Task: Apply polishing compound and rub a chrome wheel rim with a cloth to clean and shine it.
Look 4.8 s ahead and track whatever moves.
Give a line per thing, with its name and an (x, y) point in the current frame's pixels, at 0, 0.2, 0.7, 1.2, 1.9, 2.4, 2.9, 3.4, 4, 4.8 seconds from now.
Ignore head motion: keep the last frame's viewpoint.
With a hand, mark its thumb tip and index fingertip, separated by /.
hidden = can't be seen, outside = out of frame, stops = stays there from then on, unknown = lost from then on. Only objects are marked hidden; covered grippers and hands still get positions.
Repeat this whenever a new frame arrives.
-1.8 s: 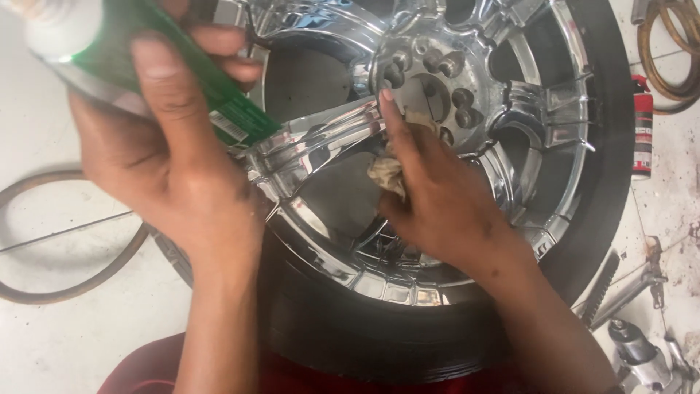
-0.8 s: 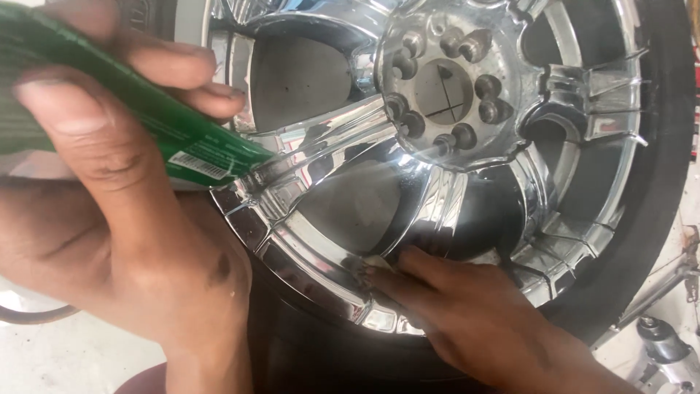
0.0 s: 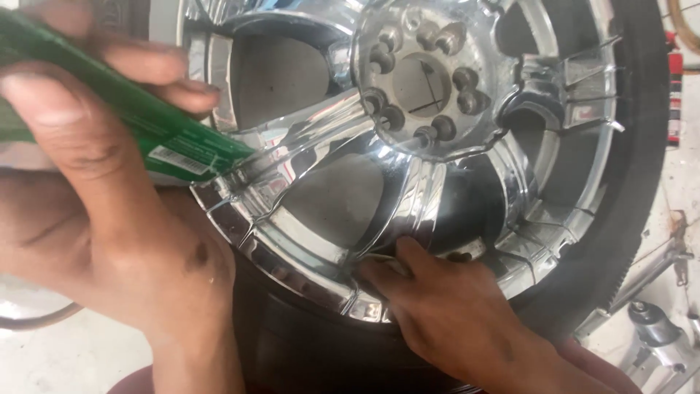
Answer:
green polish tube: (93, 96) (70, 102) (143, 112) (386, 224) (383, 234) (374, 220) (363, 192) (375, 193) (374, 193) (371, 186)
beige polishing cloth: (377, 266) (383, 271) (364, 276) (478, 280) (454, 295) (467, 295) hidden hidden hidden (377, 291)
left hand: (215, 159)/(220, 139) (171, 118)/(181, 90) (177, 115)/(197, 91) (372, 237)/(384, 210) (360, 246)/(386, 232) (351, 239)/(385, 209) (353, 210)/(375, 180) (344, 215)/(369, 169) (358, 211)/(370, 170) (358, 204)/(366, 168)
right hand: (394, 300)/(369, 266) (396, 301)/(379, 271) (370, 306)/(360, 280) (461, 271)/(496, 231) (421, 285)/(449, 223) (447, 285)/(462, 237) (408, 322)/(359, 283) (410, 322)/(368, 289) (440, 308)/(392, 272) (375, 324)/(367, 272)

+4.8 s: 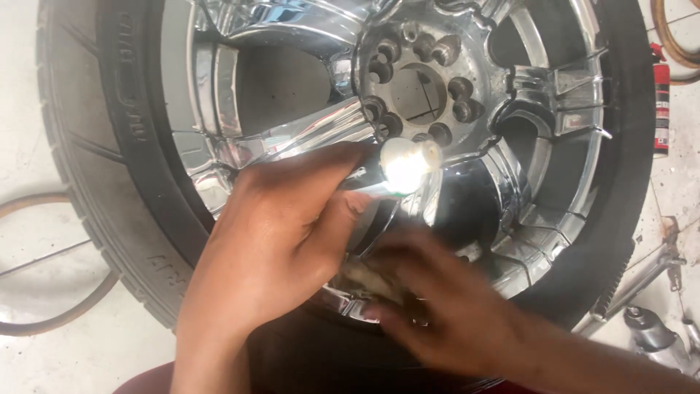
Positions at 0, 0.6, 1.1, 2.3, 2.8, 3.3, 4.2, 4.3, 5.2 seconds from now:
green polish tube: (374, 176) (377, 181) (366, 182) (362, 181) (354, 176) (363, 172) (347, 166) (347, 169) (328, 159)
beige polishing cloth: (377, 282) (398, 277) hidden (383, 293) (384, 280) (454, 236) (372, 284) (368, 260) (418, 200)
left hand: (361, 194)/(369, 158) (363, 192)/(381, 153) (359, 200)/(363, 162) (360, 196)/(371, 156) (362, 186)/(382, 170) (363, 193)/(370, 161) (354, 180)/(370, 160) (349, 186)/(367, 169) (348, 177)/(369, 157)
right hand: (375, 315)/(368, 264) (402, 289)/(403, 245) (403, 308)/(386, 281) (358, 353)/(359, 275) (381, 299)/(370, 276) (419, 224)/(423, 206) (377, 301)/(363, 288) (383, 276)/(359, 270) (421, 235)/(421, 196)

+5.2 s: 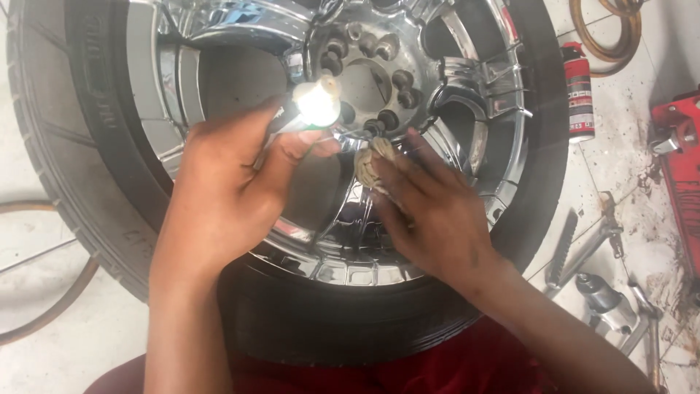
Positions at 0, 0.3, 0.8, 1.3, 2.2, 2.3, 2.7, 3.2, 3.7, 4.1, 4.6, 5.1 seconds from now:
green polish tube: (289, 119) (281, 122) (273, 123) (286, 126) (235, 100) (215, 97) (203, 100) (194, 95) (181, 77) (202, 82) (282, 139) (312, 157)
beige polishing cloth: (374, 166) (364, 194) (362, 193) (355, 232) (349, 235) (349, 236) (346, 237) (294, 229) (254, 207) (279, 218) (406, 215) (405, 206)
left hand: (307, 132)/(322, 117) (303, 131)/(315, 118) (293, 127)/(310, 115) (301, 131)/(323, 120) (259, 103)/(254, 97) (237, 93)/(231, 90) (225, 100)/(214, 84) (216, 102)/(221, 96) (205, 72)/(207, 63) (217, 74)/(226, 65) (290, 142)/(314, 114) (301, 173)/(314, 142)
right hand: (381, 197)/(376, 162) (372, 236)/(364, 196) (375, 239)/(354, 204) (372, 292)/(353, 248) (347, 250)/(369, 252) (352, 251)/(365, 247) (347, 263)/(338, 214) (320, 287)/(299, 234) (254, 295)/(252, 220) (272, 265)/(267, 230) (409, 199)/(383, 165) (346, 203)/(365, 114)

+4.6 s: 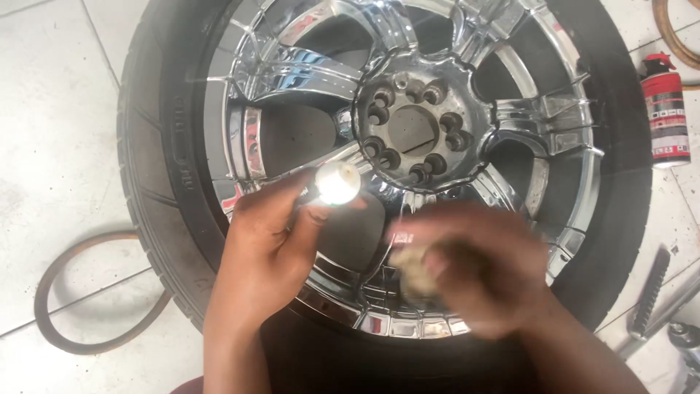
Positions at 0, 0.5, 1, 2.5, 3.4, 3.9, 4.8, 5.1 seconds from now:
green polish tube: (317, 197) (345, 209) (346, 212) (258, 159) (267, 158) (264, 160) (251, 155) (248, 158)
beige polishing cloth: (429, 274) (427, 266) (421, 265) (343, 276) (352, 277) (358, 277) (315, 257) (335, 262)
left hand: (323, 199)/(345, 175) (335, 223)/(347, 196) (334, 226)/(349, 202) (271, 148)/(286, 143) (275, 153)/(292, 141) (273, 152)/(290, 140) (264, 146)/(282, 134) (258, 148)/(277, 134)
right hand: (433, 256)/(407, 225) (373, 257)/(387, 181) (372, 254)/(388, 178) (322, 376)/(343, 289) (308, 352)/(312, 258) (339, 364)/(351, 279) (323, 278)/(300, 253) (357, 282)/(349, 281)

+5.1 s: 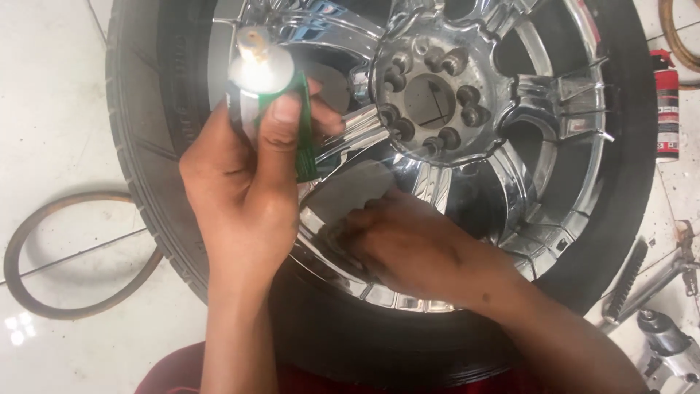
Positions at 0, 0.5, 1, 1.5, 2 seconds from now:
green polish tube: (276, 112) (274, 105) (321, 122) (298, 139) (292, 128)
beige polishing cloth: (345, 241) (328, 238) (330, 241) (331, 237) (319, 229)
left hand: (290, 100)/(308, 89) (294, 88)/(309, 87) (340, 104)/(351, 96) (304, 109)/(295, 67) (288, 93)/(294, 76)
right hand: (366, 263)/(359, 260) (335, 246)/(311, 225) (322, 241)/(297, 222) (339, 255)/(320, 240) (339, 248)/(318, 236)

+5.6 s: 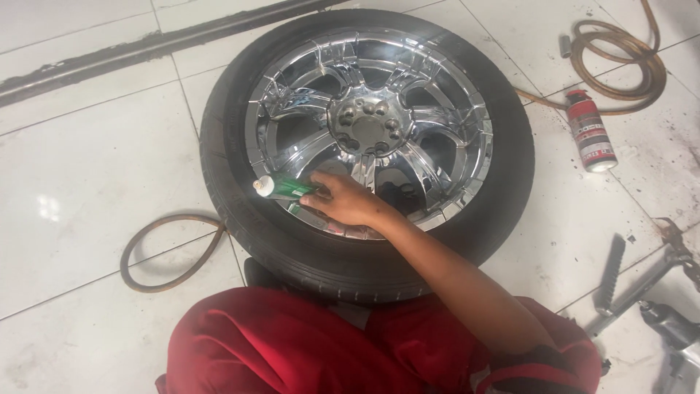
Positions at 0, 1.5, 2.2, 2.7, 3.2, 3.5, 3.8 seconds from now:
green polish tube: (289, 189) (390, 132) (317, 147) (259, 147) (249, 137) (240, 134) (246, 137)
beige polishing cloth: hidden (333, 201) (316, 202) (313, 190) (314, 206) (305, 203) (294, 183)
right hand: (302, 200)/(307, 189) (366, 152)/(367, 135) (314, 185)/(313, 171) (313, 201)/(302, 187) (322, 213)/(311, 211) (317, 209)/(302, 206) (298, 188)/(294, 174)

